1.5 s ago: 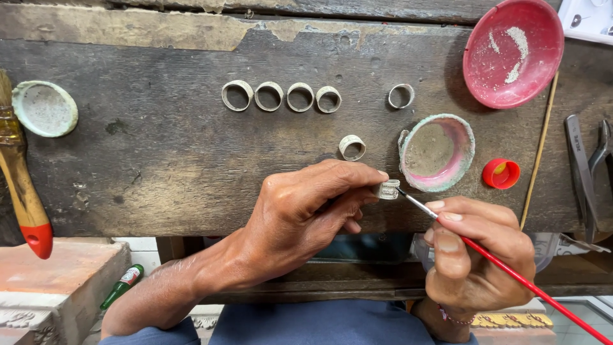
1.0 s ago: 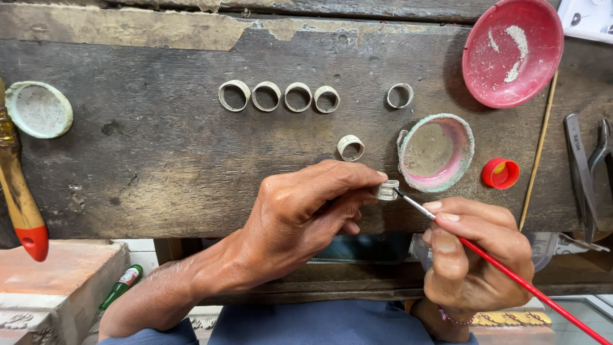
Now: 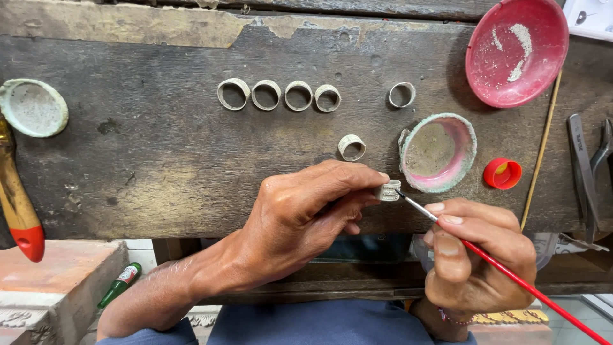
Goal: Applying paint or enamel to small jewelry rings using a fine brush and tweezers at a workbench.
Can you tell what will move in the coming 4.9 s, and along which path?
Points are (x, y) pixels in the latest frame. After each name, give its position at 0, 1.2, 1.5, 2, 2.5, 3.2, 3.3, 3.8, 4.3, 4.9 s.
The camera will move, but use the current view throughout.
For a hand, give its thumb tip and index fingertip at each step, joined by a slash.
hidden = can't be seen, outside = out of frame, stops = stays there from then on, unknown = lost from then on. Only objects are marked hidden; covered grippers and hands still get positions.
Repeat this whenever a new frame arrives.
right hand: (448, 226)/(451, 224) (453, 228)/(455, 225) (450, 227)/(451, 227) (451, 227)/(455, 225) (452, 230)/(457, 230) (449, 228)/(452, 228) (451, 229)/(456, 228) (449, 226)/(449, 227) (448, 227)/(449, 227) (461, 234)/(470, 231)

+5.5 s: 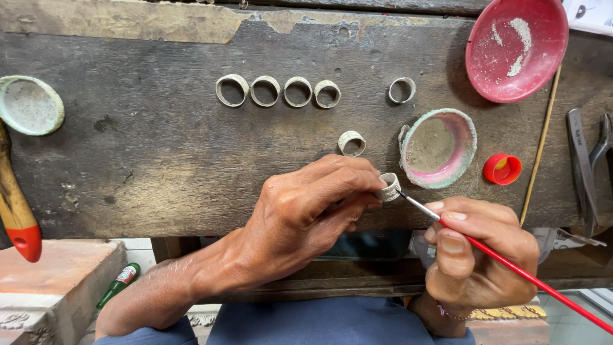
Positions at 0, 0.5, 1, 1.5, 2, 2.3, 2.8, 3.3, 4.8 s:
fine red-handled paintbrush: (507, 264) (510, 260) (513, 250) (510, 250) (507, 250) (508, 251) (510, 255) (508, 253) (518, 231)
right hand: (453, 228)/(458, 221) (461, 231)/(466, 223) (462, 220)/(465, 211) (458, 220)/(463, 212) (456, 220)/(459, 211) (457, 222)/(458, 212) (459, 224)/(461, 215) (457, 221)/(459, 215) (467, 194)/(476, 186)

